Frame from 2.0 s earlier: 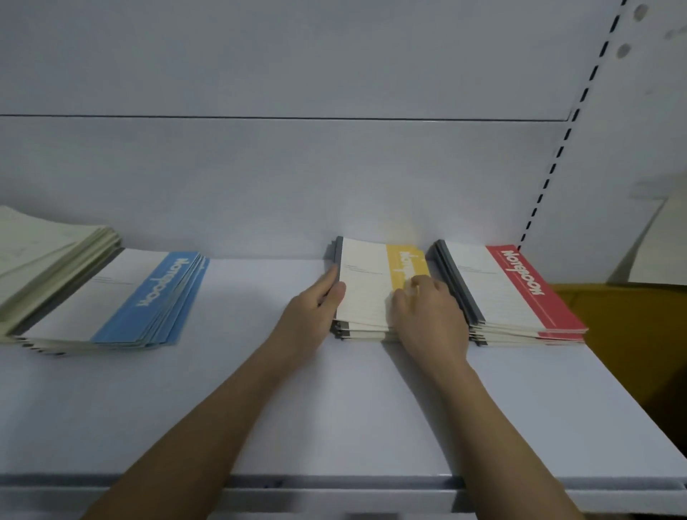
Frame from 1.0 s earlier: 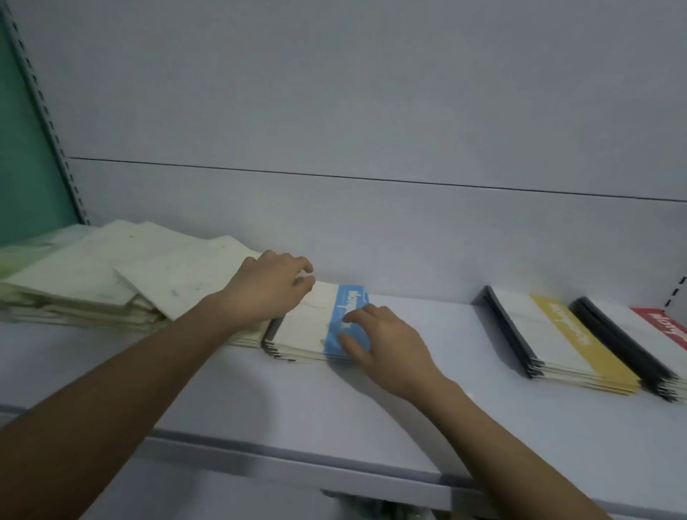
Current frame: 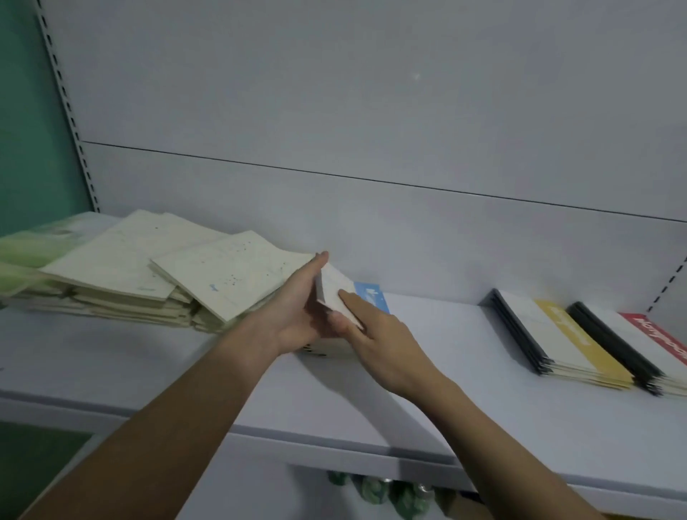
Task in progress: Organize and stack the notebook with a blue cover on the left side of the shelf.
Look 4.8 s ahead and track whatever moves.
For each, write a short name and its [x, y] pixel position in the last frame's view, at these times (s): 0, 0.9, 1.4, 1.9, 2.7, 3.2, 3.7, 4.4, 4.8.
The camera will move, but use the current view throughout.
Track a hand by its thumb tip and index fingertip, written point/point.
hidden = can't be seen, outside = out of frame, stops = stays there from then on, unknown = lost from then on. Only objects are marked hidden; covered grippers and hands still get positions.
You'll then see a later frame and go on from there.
blue-striped notebook: [343, 297] [288, 251] [300, 260] [261, 235] [281, 257] [373, 278] hidden hidden hidden
blue-striped notebook: hidden [370, 303] [342, 281] [311, 261] [334, 285] hidden hidden hidden hidden
blue-striped notebook: hidden [341, 333] [341, 333] [346, 320] [372, 261] [425, 311] [469, 327] [471, 329] [468, 333]
left hand: [340, 260]/[362, 289] [272, 259]/[277, 243] [327, 260]/[336, 276] [293, 264]/[298, 245] [314, 279]/[318, 267] [417, 315]/[410, 297] [446, 336]/[431, 319] [450, 336]/[442, 316] [420, 330]/[417, 315]
right hand: [333, 311]/[326, 297] [386, 302]/[385, 330] [342, 307]/[329, 285] [335, 345]/[345, 328] [398, 272]/[379, 263] [464, 328]/[458, 304] [495, 351]/[491, 331] [495, 342]/[490, 329] [463, 340]/[456, 330]

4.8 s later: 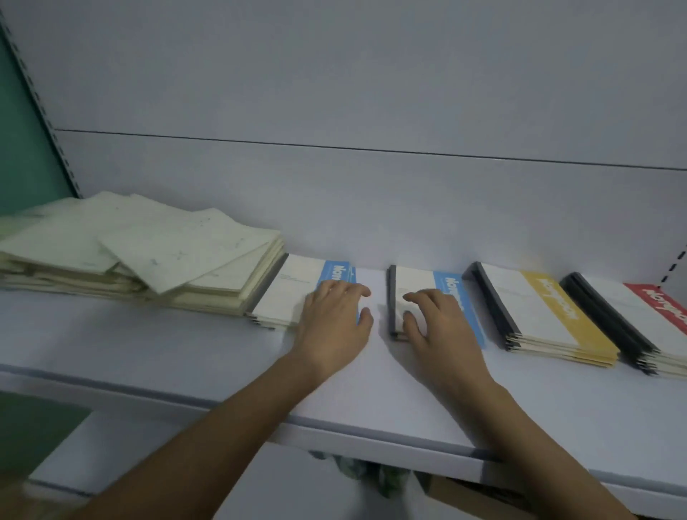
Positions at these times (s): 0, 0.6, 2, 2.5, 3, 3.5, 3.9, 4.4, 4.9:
blue-striped notebook: [301, 289] [299, 301] [233, 235] [225, 263] [170, 223] [155, 221] [214, 223] [298, 248] hidden
blue-striped notebook: hidden hidden [287, 310] [288, 244] [213, 251] [203, 251] [255, 262] [310, 254] hidden
blue-striped notebook: hidden hidden hidden [229, 310] [229, 310] [256, 294] [258, 241] [346, 280] [431, 296]
left hand: [366, 301]/[368, 286] [241, 267]/[251, 273] [203, 258]/[213, 223] [191, 273]/[207, 241] [192, 266]/[191, 228] [181, 264]/[182, 230] [234, 268]/[235, 238] [333, 291]/[325, 268] [410, 309]/[391, 291]
right hand: [411, 311]/[408, 301] [258, 343]/[288, 307] [263, 351]/[295, 306] [309, 254]/[304, 266] [287, 262]/[288, 249] [268, 321]/[283, 321] [318, 229]/[313, 255] [360, 297]/[382, 261] [449, 310]/[457, 300]

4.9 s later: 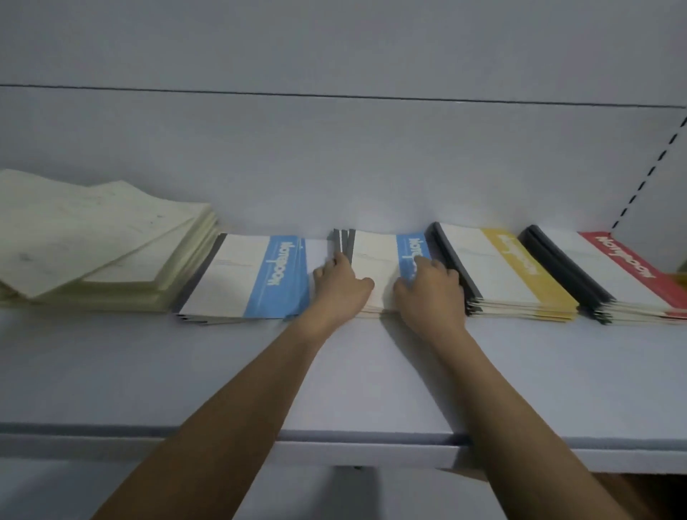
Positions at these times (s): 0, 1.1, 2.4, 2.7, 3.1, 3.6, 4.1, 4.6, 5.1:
blue-striped notebook: [386, 266] [368, 280] [368, 280] [368, 280] [368, 280] [368, 280] [368, 280] [368, 280] hidden
blue-striped notebook: [247, 277] [237, 274] [80, 211] [90, 228] [41, 173] outside [97, 182] [279, 212] hidden
blue-striped notebook: hidden hidden [207, 291] [203, 259] [64, 215] [72, 222] [145, 220] [294, 215] hidden
blue-striped notebook: hidden hidden hidden [44, 347] [44, 347] [204, 290] [157, 214] [348, 237] [386, 264]
left hand: [365, 282]/[344, 263] [193, 297]/[199, 291] [38, 235]/[67, 191] [43, 248]/[74, 200] [76, 228]/[86, 192] [43, 229]/[42, 189] [136, 214]/[137, 197] [314, 244]/[300, 232] [355, 270]/[356, 267]
right hand: [406, 279]/[416, 266] [214, 326]/[238, 276] [187, 327]/[227, 321] [226, 252]/[242, 297] [31, 255]/[71, 231] [203, 312]/[218, 318] [162, 251]/[184, 222] [379, 262]/[390, 234] [394, 278]/[409, 264]

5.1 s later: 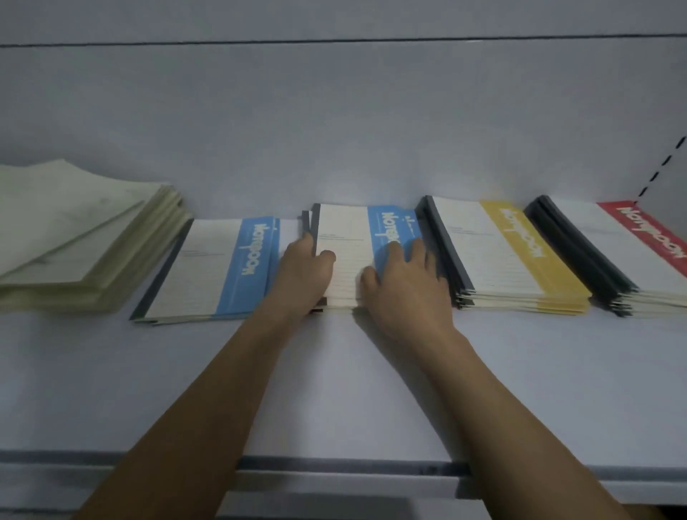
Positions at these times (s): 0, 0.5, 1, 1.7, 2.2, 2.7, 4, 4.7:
blue-striped notebook: [365, 249] [363, 249] [337, 264] stops
blue-striped notebook: [209, 268] [209, 268] [209, 268] [195, 292] [162, 238] [80, 200] outside [59, 208]
blue-striped notebook: hidden hidden hidden [117, 261] [170, 267] [206, 272] [74, 207] [141, 259]
blue-striped notebook: hidden hidden hidden hidden hidden hidden [197, 274] [139, 230]
left hand: [329, 257]/[333, 252] [349, 255]/[342, 221] [235, 259]/[250, 234] [93, 308]/[101, 302] [125, 270]/[154, 247] [20, 234]/[16, 175] outside [52, 262]/[53, 209]
right hand: [373, 266]/[392, 248] [377, 259]/[392, 251] [323, 262]/[324, 235] [141, 314]/[184, 342] [112, 271]/[126, 256] [135, 332]/[193, 292] [164, 330]/[198, 285] [133, 205]/[141, 252]

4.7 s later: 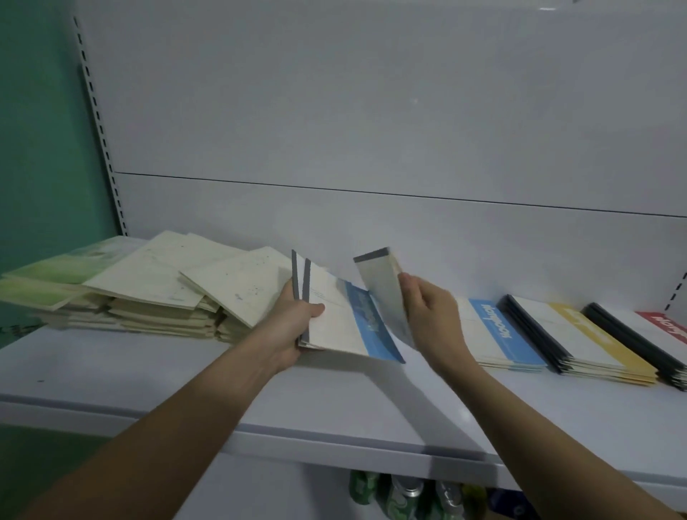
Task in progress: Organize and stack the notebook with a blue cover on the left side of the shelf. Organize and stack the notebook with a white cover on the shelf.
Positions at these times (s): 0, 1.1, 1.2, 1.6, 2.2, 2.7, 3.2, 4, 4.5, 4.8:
blue-striped notebook: [299, 277] [451, 301] [453, 302] hidden hidden hidden hidden hidden hidden hidden
blue-striped notebook: [386, 292] [481, 327] stops
white speckled notebook: [242, 281] [242, 281] [242, 281] [242, 281] [242, 281] [242, 281] [261, 271] [214, 257] [223, 267] [167, 222]
white speckled notebook: hidden hidden hidden hidden hidden hidden hidden [267, 289] [209, 249] [203, 244]
left hand: [322, 306]/[318, 276] [445, 323]/[443, 322] [447, 326]/[446, 319] [454, 331]/[448, 314] [459, 319]/[450, 304] [214, 236]/[215, 235] [200, 233]/[209, 254] [172, 250]/[177, 219] [209, 230]/[211, 227] [169, 235]/[166, 214]
right hand: [404, 277]/[392, 304] [505, 340]/[514, 324] [500, 342]/[510, 328] [499, 338]/[497, 325] [514, 330]/[516, 303] [250, 301]/[277, 262] [225, 286]/[239, 294] [255, 326]/[278, 294] [211, 267]/[213, 262] [228, 284]/[270, 265]

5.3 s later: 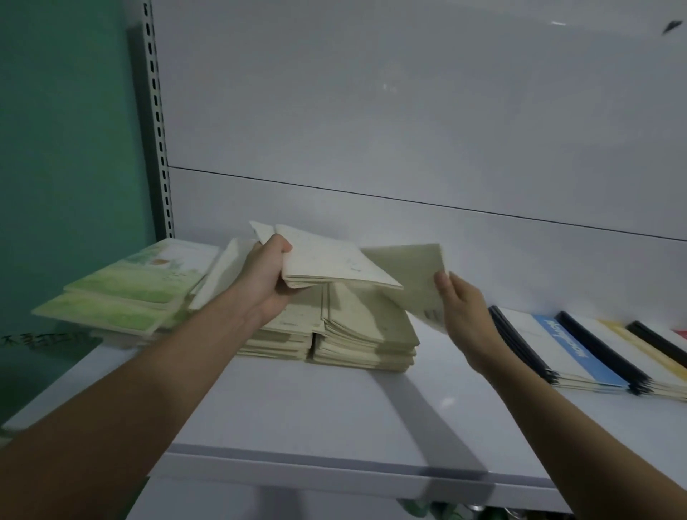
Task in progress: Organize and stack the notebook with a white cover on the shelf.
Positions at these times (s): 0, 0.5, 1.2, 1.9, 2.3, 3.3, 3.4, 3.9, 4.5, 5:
white speckled notebook: [264, 233] [379, 249] [414, 315] hidden hidden hidden hidden hidden hidden hidden
white speckled notebook: [331, 261] [404, 258] hidden hidden hidden hidden hidden hidden hidden hidden
white speckled notebook: [413, 279] [462, 279] [480, 345] [479, 339] [482, 346] stops
white speckled notebook: [370, 316] [370, 316] [370, 316] [370, 316] [370, 316] [369, 301] [368, 283] [330, 241] [292, 256] [325, 286]
white speckled notebook: hidden hidden hidden hidden hidden hidden hidden [356, 310] [372, 316] [371, 272]
left hand: [292, 251]/[301, 242] [414, 266]/[413, 257] [444, 346]/[421, 337] [445, 341]/[426, 328] [452, 297]/[439, 284] [333, 278]/[329, 284] [346, 264]/[340, 289] [327, 251]/[327, 238] [285, 268]/[282, 246] [334, 260]/[342, 277]
right hand: [439, 268]/[425, 293] [471, 314]/[449, 285] [503, 363]/[491, 344] [499, 362]/[494, 353] [485, 323]/[479, 319] [366, 329]/[355, 300] [380, 290]/[369, 270] [344, 319]/[389, 258] [360, 351]/[356, 328] [380, 284]/[365, 267]

